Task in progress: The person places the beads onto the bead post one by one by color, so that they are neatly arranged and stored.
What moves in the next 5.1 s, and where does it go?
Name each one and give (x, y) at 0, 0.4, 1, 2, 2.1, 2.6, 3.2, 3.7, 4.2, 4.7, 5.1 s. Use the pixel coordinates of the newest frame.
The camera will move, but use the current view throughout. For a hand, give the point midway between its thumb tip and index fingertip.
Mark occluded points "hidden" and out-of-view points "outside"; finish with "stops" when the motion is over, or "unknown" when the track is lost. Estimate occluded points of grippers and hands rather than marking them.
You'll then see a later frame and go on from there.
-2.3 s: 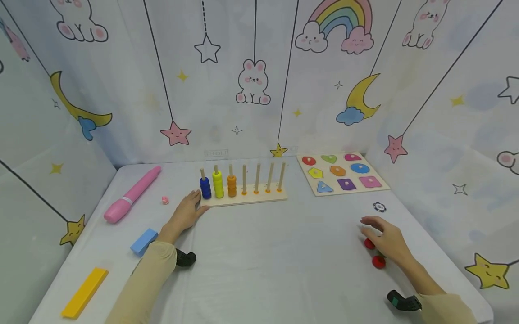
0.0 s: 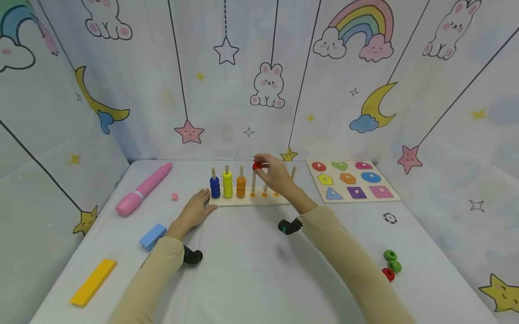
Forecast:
red wooden bead: (257, 166) (254, 192) stops
red wooden bead: (388, 274) (388, 274) (388, 274) (388, 274) (388, 274) (383, 264) (372, 252) (316, 203) (267, 168) (255, 164) (253, 188)
right hand: (257, 164) (255, 161) (306, 184) (390, 253) (396, 261) (389, 270) (374, 251) (318, 202) (268, 167) (255, 163) (264, 160)

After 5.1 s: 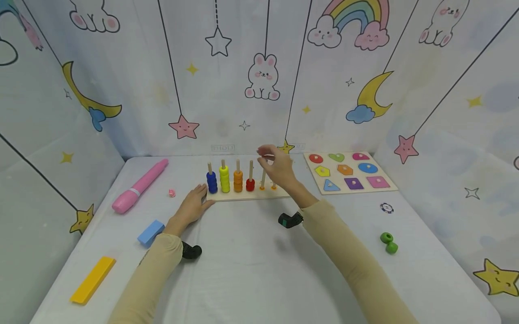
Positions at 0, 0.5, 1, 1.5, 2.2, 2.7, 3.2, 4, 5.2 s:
green wooden bead: (387, 238) (387, 238) (387, 238) (387, 238) (389, 237) (357, 210) (298, 172) (265, 164) (263, 187)
right hand: (260, 154) (304, 176) (362, 201) (382, 219) (385, 232) (354, 207) (298, 169) (265, 156) (364, 210)

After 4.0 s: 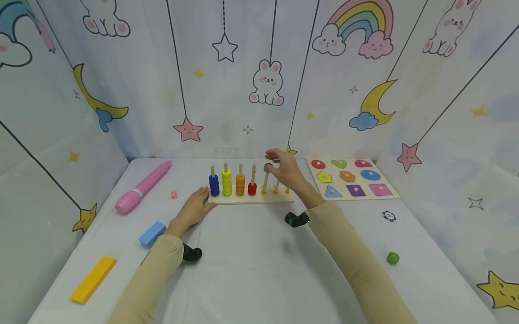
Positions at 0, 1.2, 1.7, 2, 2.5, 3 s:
green wooden bead: (268, 167) (265, 190) stops
green wooden bead: (392, 258) (392, 258) (392, 258) (395, 255) (351, 223) (294, 168)
right hand: (267, 160) (364, 216) (387, 245) (390, 252) (349, 221) (297, 170)

